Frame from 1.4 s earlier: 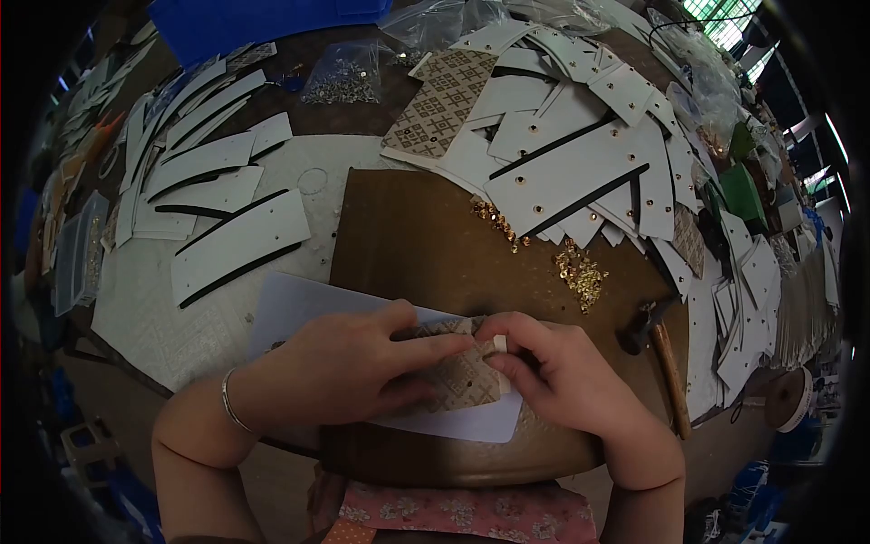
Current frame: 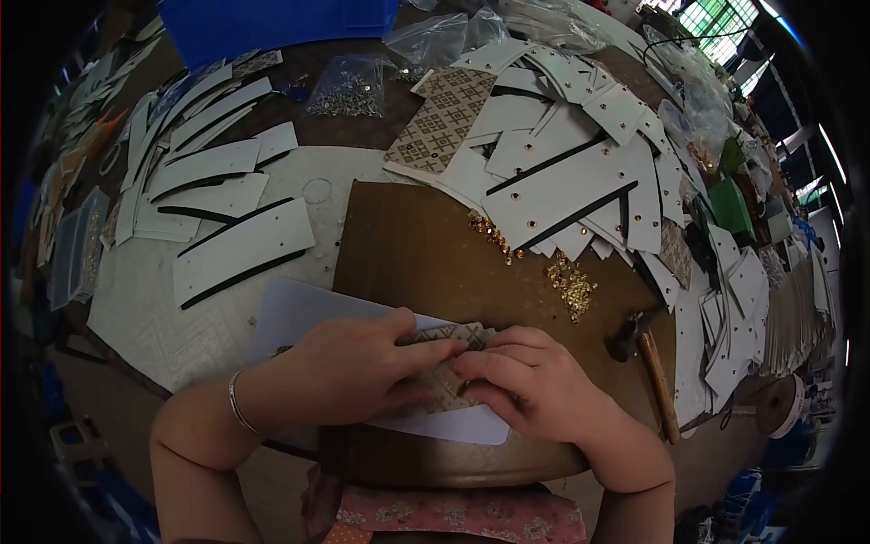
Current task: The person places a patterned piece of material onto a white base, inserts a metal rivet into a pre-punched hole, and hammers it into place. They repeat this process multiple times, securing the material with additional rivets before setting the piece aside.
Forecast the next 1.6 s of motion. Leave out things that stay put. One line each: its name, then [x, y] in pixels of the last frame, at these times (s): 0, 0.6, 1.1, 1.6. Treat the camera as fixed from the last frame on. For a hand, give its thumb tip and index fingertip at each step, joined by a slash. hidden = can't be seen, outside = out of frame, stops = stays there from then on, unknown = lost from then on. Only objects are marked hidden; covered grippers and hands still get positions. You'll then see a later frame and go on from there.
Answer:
hammer with wooden handle: [646, 359] [649, 353] [646, 431] [601, 438]
right hand: [467, 393]/[461, 370] [640, 355]/[656, 331] [627, 441]/[649, 419] [584, 438]/[588, 419]

